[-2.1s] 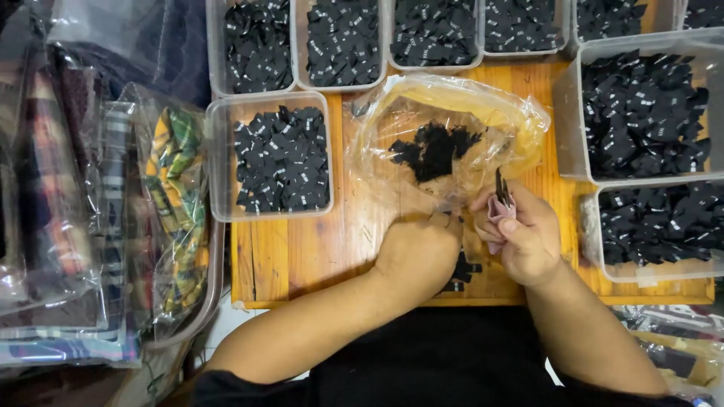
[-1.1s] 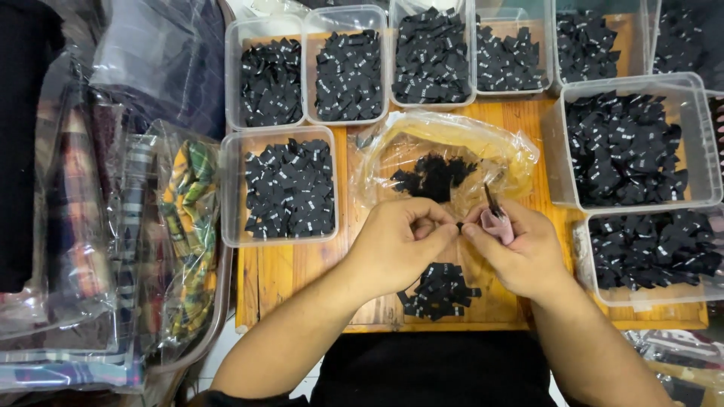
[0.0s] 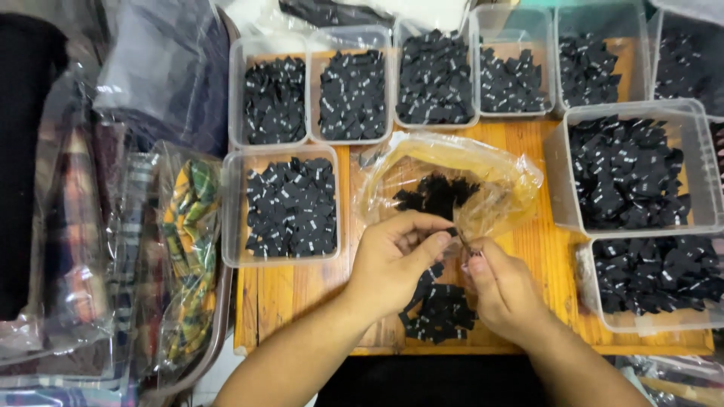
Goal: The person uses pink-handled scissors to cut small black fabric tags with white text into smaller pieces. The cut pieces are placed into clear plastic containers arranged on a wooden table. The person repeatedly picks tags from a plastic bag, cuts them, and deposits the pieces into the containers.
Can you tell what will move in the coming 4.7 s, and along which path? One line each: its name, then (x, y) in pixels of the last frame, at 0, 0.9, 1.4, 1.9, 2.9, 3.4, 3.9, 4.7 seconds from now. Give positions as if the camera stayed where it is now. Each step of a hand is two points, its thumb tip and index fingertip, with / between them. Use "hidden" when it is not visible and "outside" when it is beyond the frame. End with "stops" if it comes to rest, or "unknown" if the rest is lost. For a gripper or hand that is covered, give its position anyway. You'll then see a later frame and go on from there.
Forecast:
pink-handled thread snips: (471, 253) (466, 256) (464, 253) (470, 251) (499, 277) (466, 255) (460, 259) (458, 258)
left hand: (449, 239)/(453, 226) (453, 242)/(453, 236) (450, 242)/(451, 236) (447, 237)/(447, 225) (443, 236)/(441, 222) (439, 234)/(445, 222) (441, 244)/(443, 234) (443, 241)/(447, 241)
right hand: (474, 261)/(468, 270) (467, 262)/(460, 267) (465, 260)/(458, 268) (473, 257)/(467, 273) (522, 280)/(480, 289) (467, 263)/(447, 258) (458, 266)/(447, 262) (458, 266)/(445, 270)

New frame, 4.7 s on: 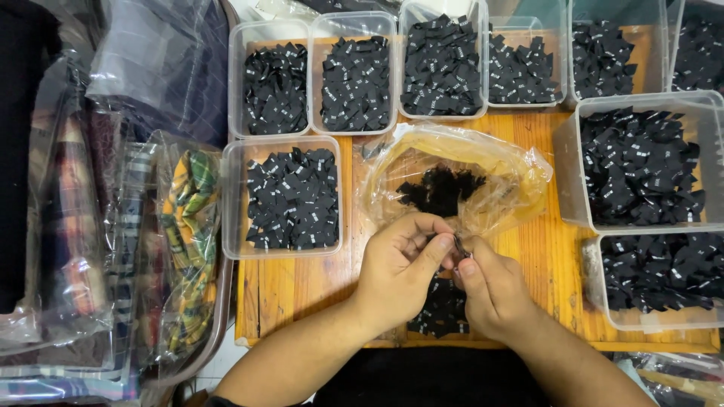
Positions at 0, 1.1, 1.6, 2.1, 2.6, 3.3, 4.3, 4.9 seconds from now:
pink-handled thread snips: (464, 256) (461, 253) (468, 248) (468, 250) (463, 253) (462, 252) (477, 245) (499, 250)
left hand: (449, 238)/(453, 238) (446, 234)/(450, 236) (444, 230)/(447, 229) (451, 237)/(454, 226) (446, 239)/(450, 239) (450, 241)/(449, 241) (447, 235)/(448, 231) (427, 232)/(454, 216)
right hand: (464, 263)/(450, 267) (462, 259)/(453, 271) (472, 252)/(459, 274) (473, 254)/(462, 273) (464, 259)/(456, 269) (464, 260)/(450, 260) (483, 247)/(472, 268) (496, 256)/(477, 262)

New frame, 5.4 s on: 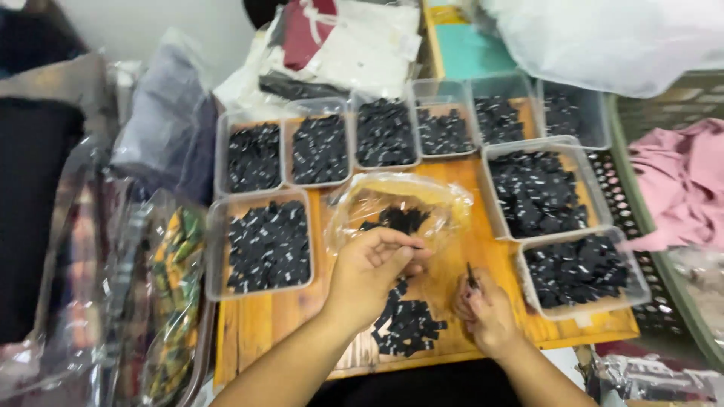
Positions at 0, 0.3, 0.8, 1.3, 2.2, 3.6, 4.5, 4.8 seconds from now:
pink-handled thread snips: (474, 288) (476, 290) (459, 299) (461, 297) (469, 291) (465, 269) (462, 280) (463, 282)
left hand: (410, 249)/(415, 246) (473, 206)/(481, 198) (564, 89)/(570, 98) (553, 111)/(572, 116) (526, 107)/(550, 116) (381, 311)/(385, 299) (385, 342)/(372, 312) (383, 356)/(369, 325)
right hand: (474, 295)/(465, 301) (473, 296)/(470, 304) (451, 307)/(455, 295) (456, 299)/(457, 296) (457, 296)/(461, 294) (473, 264)/(458, 285) (462, 278)/(453, 292) (458, 288)/(455, 293)

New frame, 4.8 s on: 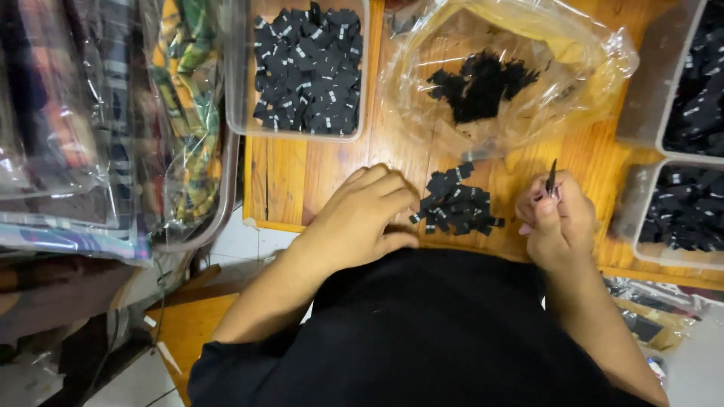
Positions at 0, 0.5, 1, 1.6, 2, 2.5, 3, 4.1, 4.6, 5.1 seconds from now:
pink-handled thread snips: (552, 193) (548, 195) (502, 214) (543, 147) (560, 131) (526, 142) (507, 147) (502, 147) (499, 147) (507, 147)
small black fabric tag: (416, 217) (416, 214) (417, 206) (495, 142) (509, 124) (497, 104) (491, 103) (491, 114) stops
left hand: (420, 248)/(414, 214) (426, 208)/(414, 203) (417, 216)/(420, 201) (483, 167)/(518, 97) (511, 142)/(519, 105) (487, 113)/(498, 95) (485, 112)/(492, 93) (490, 127)/(492, 121) stops
right hand: (544, 201)/(531, 200) (534, 200)/(528, 199) (475, 229)/(501, 199) (486, 157)/(498, 131) (507, 128)/(512, 116) (538, 145)/(497, 158) (519, 148)/(490, 162) (503, 154)/(494, 162) (502, 156)/(494, 169) (512, 152)/(503, 177)

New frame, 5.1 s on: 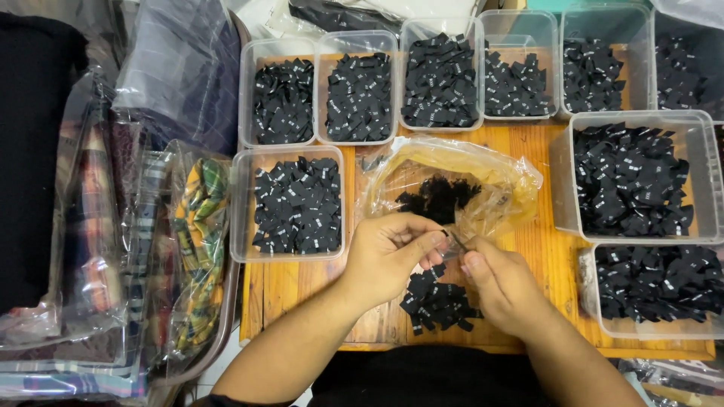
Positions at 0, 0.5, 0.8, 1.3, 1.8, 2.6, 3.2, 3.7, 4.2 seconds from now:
left hand: (443, 240)/(446, 236) (441, 237)/(444, 232) (442, 241)/(445, 236) (442, 241)/(445, 239) (450, 242)/(452, 232) (439, 238)/(435, 231) (445, 245)/(433, 230) stops
right hand: (469, 257)/(470, 277) (471, 253)/(458, 265) (469, 254)/(458, 263) (468, 255)/(458, 264) (482, 256)/(465, 273) (477, 259)/(459, 269) (469, 257)/(456, 259) (467, 257)/(453, 264) (468, 254)/(453, 266)

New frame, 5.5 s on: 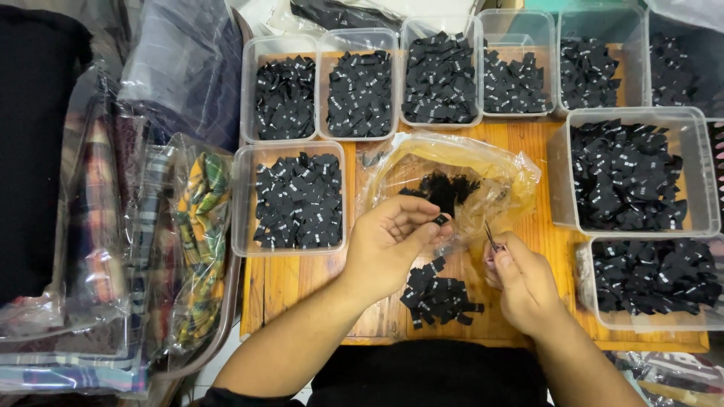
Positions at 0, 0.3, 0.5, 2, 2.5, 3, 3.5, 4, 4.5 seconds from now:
pink-handled thread snips: (498, 251) (517, 265) (526, 262) (531, 275) (531, 275) (531, 275) (523, 270) (529, 283) (540, 279)
small black fabric tag: (441, 219) (436, 216) hidden hidden hidden hidden (419, 206) hidden hidden
left hand: (436, 228)/(438, 210) (431, 219)/(435, 209) (387, 158)/(392, 151) (371, 130)/(375, 126) (349, 139)/(375, 124) (369, 132)/(384, 120) (405, 212)/(418, 204) (418, 228)/(420, 210) (345, 118)/(361, 112)
right hand: (506, 249)/(485, 267) (508, 269)/(515, 247) (515, 264)/(527, 245) unknown

